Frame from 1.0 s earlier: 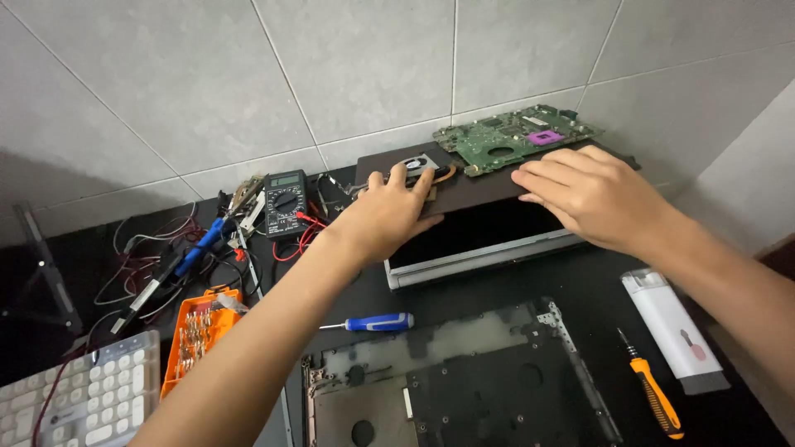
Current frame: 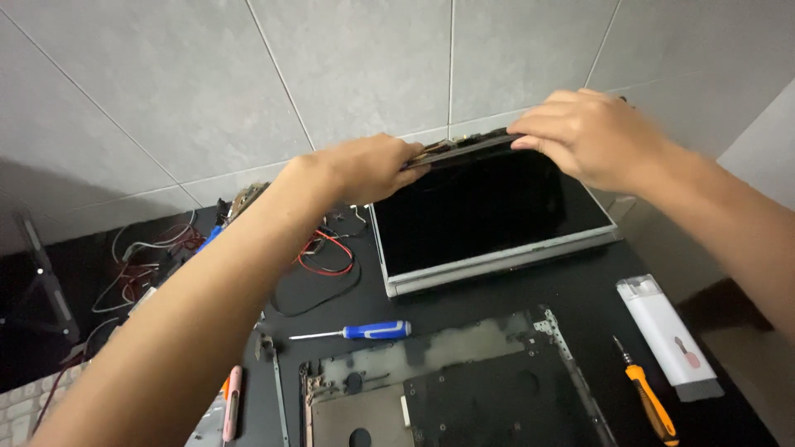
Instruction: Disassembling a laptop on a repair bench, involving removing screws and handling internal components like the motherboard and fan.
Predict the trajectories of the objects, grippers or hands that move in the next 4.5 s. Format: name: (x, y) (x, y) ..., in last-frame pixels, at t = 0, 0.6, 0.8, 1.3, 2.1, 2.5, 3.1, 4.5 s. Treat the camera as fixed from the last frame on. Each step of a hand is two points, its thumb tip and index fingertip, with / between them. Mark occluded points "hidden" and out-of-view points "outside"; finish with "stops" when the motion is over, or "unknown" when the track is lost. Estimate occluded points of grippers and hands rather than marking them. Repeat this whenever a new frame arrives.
brown flat cover with motherboard and fan: (466, 147) (478, 202) (478, 203) (475, 191) stops
blue-handled screwdriver: (368, 330) (368, 330) (368, 330) (368, 330) (368, 330) (368, 330) (347, 336) (342, 356)
left hand: (427, 170)/(400, 179) (425, 231)/(439, 204) (454, 265)/(435, 201) (473, 266)/(442, 194) outside outside/(311, 442) outside/(297, 446) outside
right hand: (522, 144)/(513, 136) (531, 243)/(525, 223) (532, 239)/(523, 222) (539, 263)/(526, 233) (566, 423)/(568, 375) (518, 398)/(509, 360) (363, 347)/(351, 322) (360, 367)/(352, 349)

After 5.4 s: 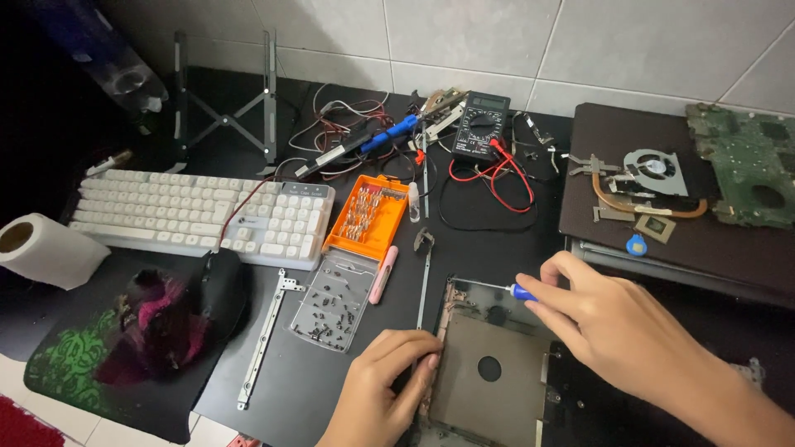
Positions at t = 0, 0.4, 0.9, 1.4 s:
blue-handled screwdriver: (519, 292) (518, 291) (517, 295) (514, 265)
right hand: (533, 309)/(527, 290) (532, 310)/(521, 287) (531, 312)/(519, 287) (535, 292)/(516, 259)

